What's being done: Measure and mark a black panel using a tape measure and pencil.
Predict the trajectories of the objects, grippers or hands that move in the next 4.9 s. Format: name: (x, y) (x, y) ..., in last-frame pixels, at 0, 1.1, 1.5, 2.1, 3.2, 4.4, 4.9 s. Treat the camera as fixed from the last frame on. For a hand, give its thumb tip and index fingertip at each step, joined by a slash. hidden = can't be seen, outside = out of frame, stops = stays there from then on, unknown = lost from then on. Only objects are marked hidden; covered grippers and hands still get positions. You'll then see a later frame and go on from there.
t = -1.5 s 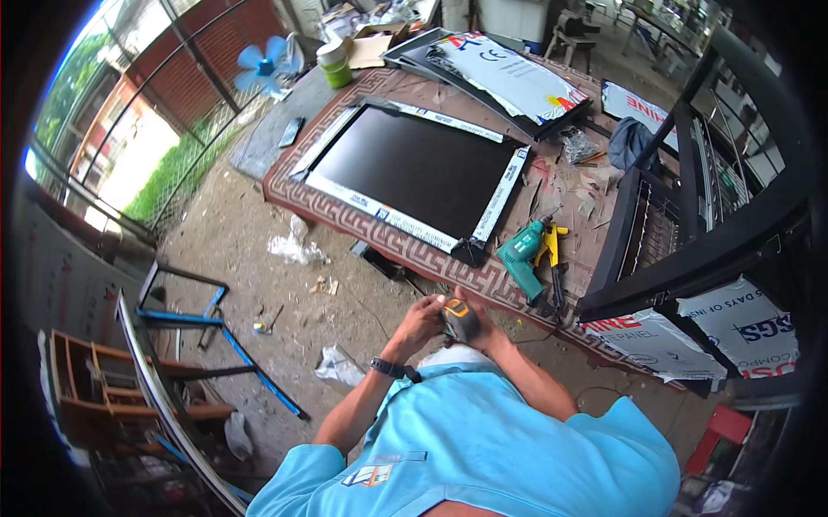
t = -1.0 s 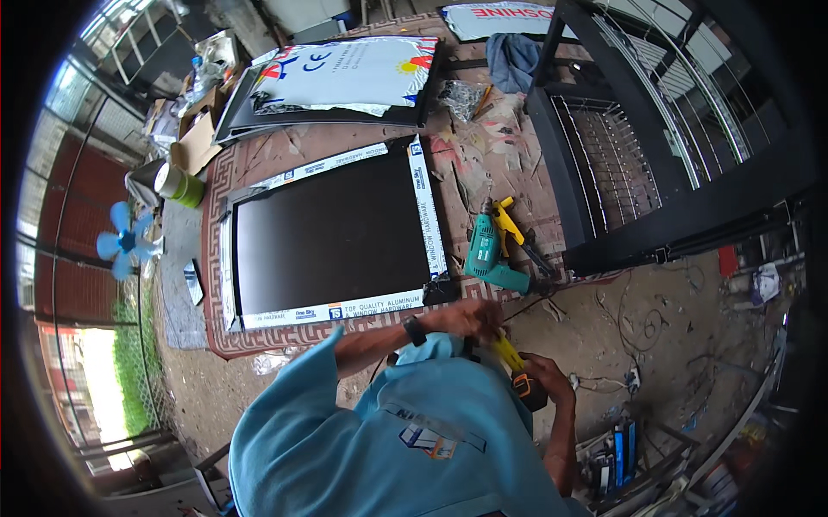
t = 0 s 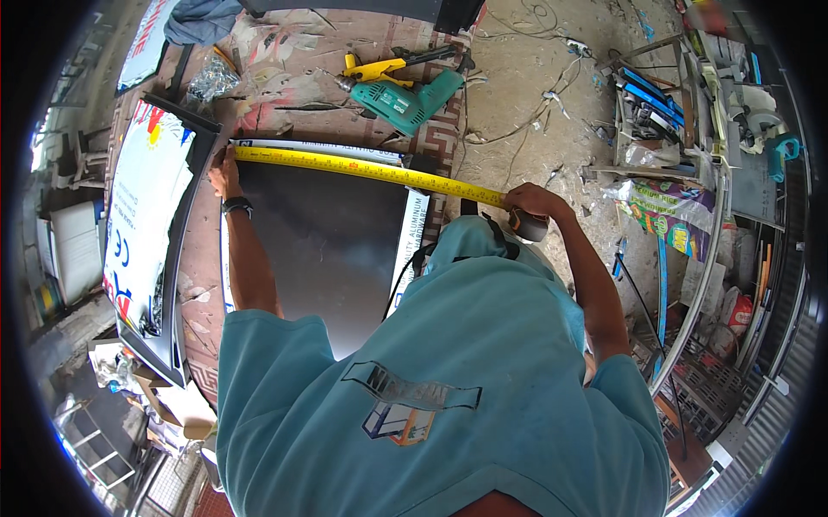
yellow and black tape measure: (527, 222) (529, 206) (498, 206) (364, 121) hidden (293, 183) (293, 183)
left hand: (229, 144)/(224, 144) (225, 146)/(222, 149) (304, 186)/(297, 177) (419, 240)/(399, 241) (413, 224)/(392, 234) (394, 323)/(395, 330) (392, 322)/(394, 330)
right hand: (502, 197)/(508, 206) (501, 196)/(507, 200) (468, 179)/(460, 169) (348, 132)/(336, 117) (288, 118)/(279, 111) (385, 163)/(370, 139) (388, 160)/(373, 136)

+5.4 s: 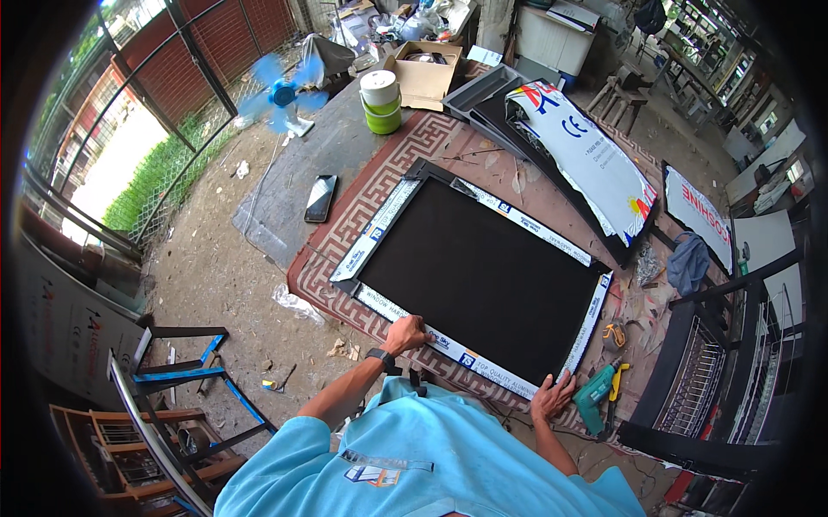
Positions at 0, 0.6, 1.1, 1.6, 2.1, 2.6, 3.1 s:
strip of printed protective film: (446, 345) (446, 345) (446, 345) (450, 350) (435, 338) (362, 354) (266, 347)
left hand: (434, 339)/(420, 336) (434, 341)/(420, 337) (430, 330)/(418, 328) (431, 335)/(417, 332) (430, 335)/(418, 332) (377, 309)/(382, 310) (259, 343)/(261, 335)
right hand: (552, 377)/(571, 370) (551, 384)/(569, 377) (552, 390)/(562, 388) (541, 393)/(549, 396) (451, 364)/(456, 368) (399, 438)/(405, 429) (469, 379)/(469, 370)

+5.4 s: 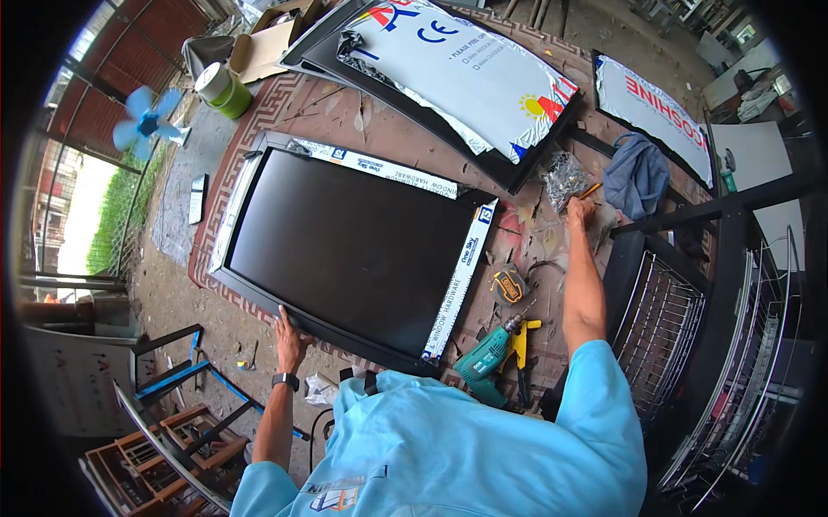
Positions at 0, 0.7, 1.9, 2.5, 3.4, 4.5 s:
yellow and black tape measure: (510, 286) (510, 286) (269, 364) (252, 379) (226, 313) (230, 312)
yellow pencil: (589, 191) (557, 226) (262, 331) (235, 290) (257, 191) (255, 191)
left hand: (310, 343)/(278, 308) (307, 338)/(274, 305) (252, 328)/(283, 322) (252, 346)/(272, 343) (237, 285)/(238, 278) (239, 284)/(239, 278)
right hand: (575, 200)/(577, 201) (543, 246)/(547, 239) (268, 360)/(275, 341) (249, 320)/(250, 306) (255, 210)/(260, 200) (255, 214)/(260, 197)

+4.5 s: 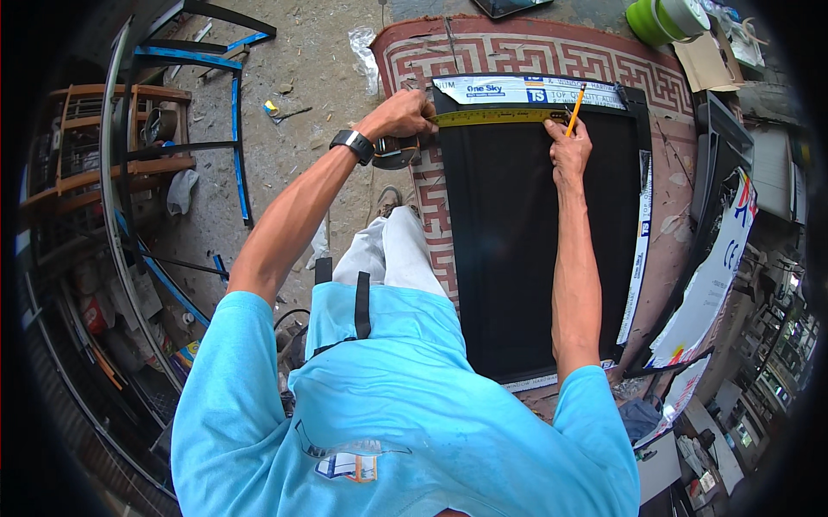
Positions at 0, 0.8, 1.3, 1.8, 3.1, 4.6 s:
yellow and black tape measure: (395, 151) (395, 150) (396, 148) (396, 149) (398, 148) (475, 320)
yellow pencil: (576, 111) (575, 110) (576, 107) (575, 106) (552, 114) (483, 331)
left hand: (430, 127)/(434, 117) (428, 130)/(435, 119) (426, 128)/(433, 119) (427, 127)/(434, 118) (427, 125)/(437, 115) (454, 115)/(429, 77)
right hand: (548, 122)/(563, 112) (547, 121)/(564, 112) (547, 121)/(566, 112) (547, 121)/(565, 113) (525, 100)/(517, 116) (460, 327)/(496, 321)

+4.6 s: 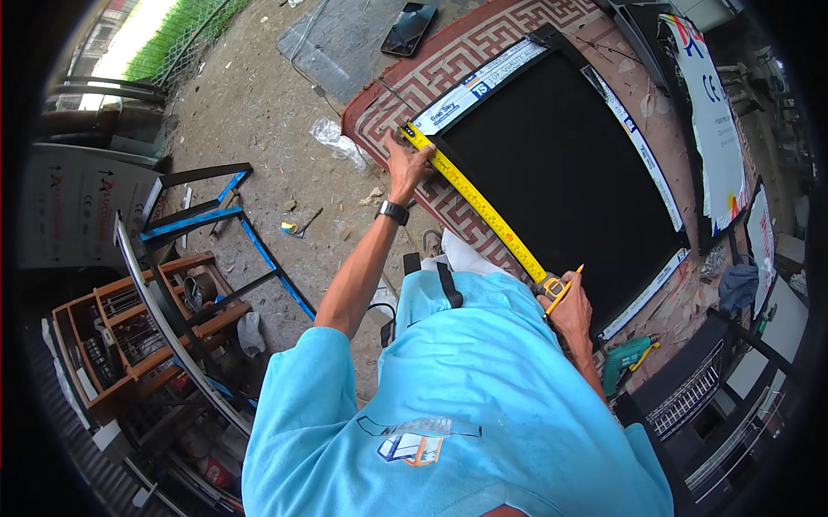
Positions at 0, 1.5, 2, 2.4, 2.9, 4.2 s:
yellow and black tape measure: (554, 290) (470, 197) (444, 171) (443, 168) (434, 164) (520, 275)
yellow pencil: (563, 292) (496, 173) (489, 180) (488, 180) (472, 183) (617, 210)
left hand: (434, 146)/(397, 130) (496, 221)/(487, 233) (498, 229)/(489, 228) (497, 228)/(494, 232) (486, 222)/(486, 226) (463, 185)/(458, 195)
right hand: (543, 301)/(567, 277) (475, 165)/(464, 162) (470, 170)/(463, 165) (469, 171)/(463, 164) (454, 168)/(453, 158) (600, 193)/(591, 186)

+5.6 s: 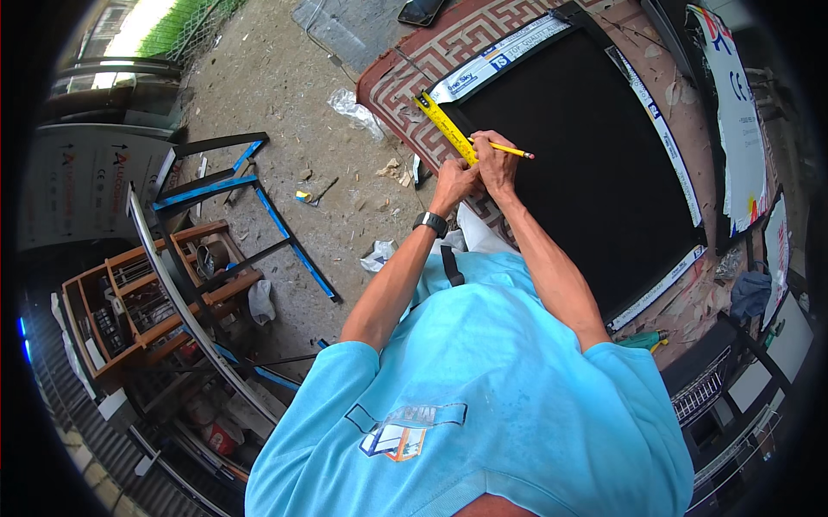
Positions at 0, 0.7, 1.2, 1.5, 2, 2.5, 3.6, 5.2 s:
yellow and black tape measure: (455, 136) (456, 136) (455, 133) (457, 134) (534, 252) (523, 252) (504, 237) (480, 208)
yellow pencil: (503, 147) (502, 147) (502, 149) (500, 149) (539, 228) (528, 270) (606, 335) (591, 319)
left hand: (483, 160)/(480, 178) (483, 163)/(479, 176) (483, 163)/(479, 176) (483, 162)/(479, 176) (484, 161)/(483, 174) (488, 180)/(493, 182) (540, 234)/(535, 229) (517, 192)/(508, 186)
right hand: (481, 139)/(475, 137) (479, 138)/(476, 139) (478, 144)/(476, 142) (478, 146)/(475, 142) (517, 211)/(531, 199) (510, 268)/(530, 239) (589, 332)/(599, 326) (586, 307)/(580, 306)

